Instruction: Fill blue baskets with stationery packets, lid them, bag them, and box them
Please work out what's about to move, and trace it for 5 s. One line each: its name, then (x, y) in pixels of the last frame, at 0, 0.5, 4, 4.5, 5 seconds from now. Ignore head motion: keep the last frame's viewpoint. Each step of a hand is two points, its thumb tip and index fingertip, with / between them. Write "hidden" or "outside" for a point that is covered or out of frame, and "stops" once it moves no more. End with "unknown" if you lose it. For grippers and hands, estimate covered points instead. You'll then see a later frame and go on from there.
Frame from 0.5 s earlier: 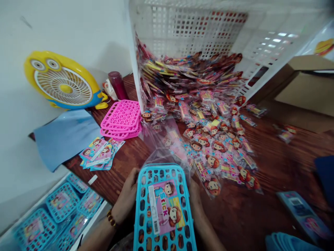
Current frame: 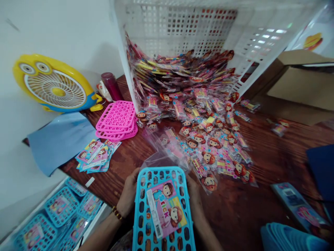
filled blue basket with lid: (163, 211) (167, 213) outside outside (174, 247)
clear plastic bag: (164, 153) (169, 154) (176, 198) (175, 203) (167, 208)
cartoon label card: (166, 208) (173, 206) outside outside outside
left hand: (150, 180)/(151, 176) (147, 187)/(149, 177) outside outside/(136, 236) outside/(135, 250)

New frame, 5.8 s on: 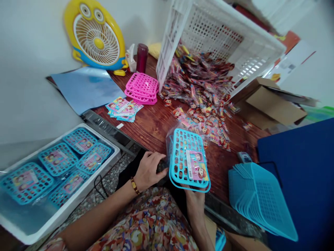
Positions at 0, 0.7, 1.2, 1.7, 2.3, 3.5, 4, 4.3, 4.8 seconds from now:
filled blue basket with lid: (189, 159) (187, 159) (190, 155) (190, 158) (193, 157) (194, 165) (196, 163) (205, 162) (206, 160)
clear plastic bag: (183, 143) (187, 141) (193, 141) (195, 144) (199, 150) (197, 161) (197, 162) (206, 162) (206, 159)
cartoon label card: (197, 166) (193, 163) (195, 157) (194, 162) (195, 163) (199, 170) (203, 170) (211, 171) (213, 171)
left hand: (167, 166)/(166, 160) (171, 185)/(167, 155) (169, 168)/(169, 154) (177, 182)/(182, 163) (182, 173)/(193, 162) unknown
right hand: (183, 179)/(199, 166) (187, 180)/(206, 165) (191, 173)/(198, 169) (205, 173)/(205, 166) (209, 174)/(203, 170) (190, 186)/(203, 175) (198, 184)/(205, 173) (226, 202)/(232, 190) (205, 199)/(207, 186)

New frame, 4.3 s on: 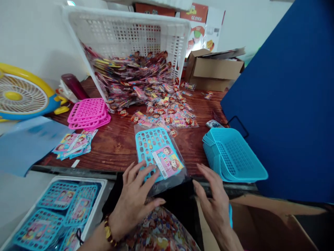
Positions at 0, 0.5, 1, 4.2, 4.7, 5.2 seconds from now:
cartoon label card: (167, 162) (166, 161) (155, 149) hidden hidden hidden
left hand: (157, 191)/(156, 171) (151, 184)/(160, 174) (153, 186)/(161, 174) unknown
right hand: (191, 182)/(192, 168) (170, 193)/(166, 179) (155, 174)/(150, 160) (112, 171)/(115, 163) (126, 195)/(124, 191) (240, 171)/(235, 170)

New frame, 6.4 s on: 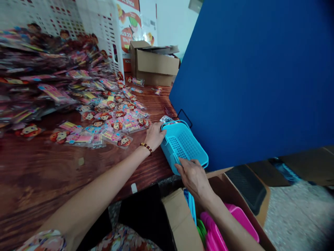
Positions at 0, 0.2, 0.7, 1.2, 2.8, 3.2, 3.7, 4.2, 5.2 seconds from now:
empty blue basket: (185, 146) (186, 146) (182, 145) (185, 140) outside stops
stack of cartoon stationery packets: hidden hidden hidden hidden (113, 159) (114, 163) (126, 169) (141, 163) (115, 177)
left hand: (165, 130)/(168, 127) (166, 129)/(169, 125) (171, 126)/(168, 117) (166, 141)/(161, 123) unknown
right hand: (177, 164)/(176, 164) (181, 161)/(180, 163) (186, 157)/(183, 163) (203, 149)/(200, 154) (99, 169)/(95, 154) (124, 162)/(123, 155) (137, 163)/(137, 156) (148, 166)/(148, 163) (127, 172)/(121, 167)

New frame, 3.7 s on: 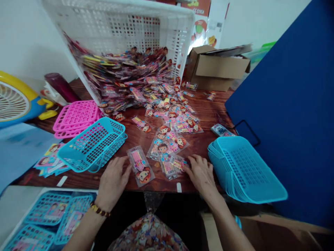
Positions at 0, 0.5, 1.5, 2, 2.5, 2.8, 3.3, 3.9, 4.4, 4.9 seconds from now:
stack of cartoon stationery packets: (174, 166) (188, 166) (165, 170) (172, 150) (173, 153) (174, 155) (164, 156) (158, 139) (145, 157) (138, 122)
left hand: (135, 164)/(134, 159) (164, 166)/(163, 157) (132, 167)/(131, 159) (136, 162)/(137, 152) (155, 149)/(152, 140) (155, 147)/(159, 138) (151, 143)/(153, 137) (130, 159)/(133, 149) (133, 160)/(134, 153) (133, 159)/(135, 152)
right hand: (185, 164)/(186, 158) (195, 172)/(196, 169) (176, 169)/(171, 162) (180, 150)/(176, 145) unknown

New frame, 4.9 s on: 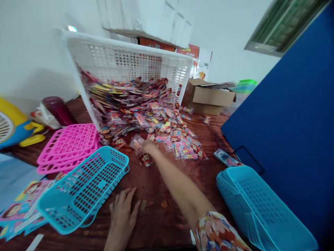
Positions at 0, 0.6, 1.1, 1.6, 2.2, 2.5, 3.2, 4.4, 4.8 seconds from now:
stack of cartoon stationery packets: (141, 149) (153, 191) (162, 201) (167, 202) (164, 211) (165, 216) stops
small bunch of cartoon stationery packets: hidden (189, 151) (189, 151) (189, 151) (182, 161) (177, 170) (174, 179) (163, 164) (152, 167)
left hand: (136, 199)/(137, 188) (154, 198)/(141, 173) (161, 209)/(153, 179) (157, 210)/(161, 192) (151, 216)/(158, 207) (152, 222)/(158, 214) (153, 222)/(161, 213) (151, 227)/(161, 207) (154, 224)/(160, 209)
right hand: (135, 156)/(143, 143) (165, 204)/(158, 185) (175, 210)/(167, 194) (182, 210)/(174, 188) (172, 165)/(175, 158) (174, 169)/(174, 163) (182, 179)/(180, 172) (167, 169)/(166, 165) (155, 160)/(151, 158)

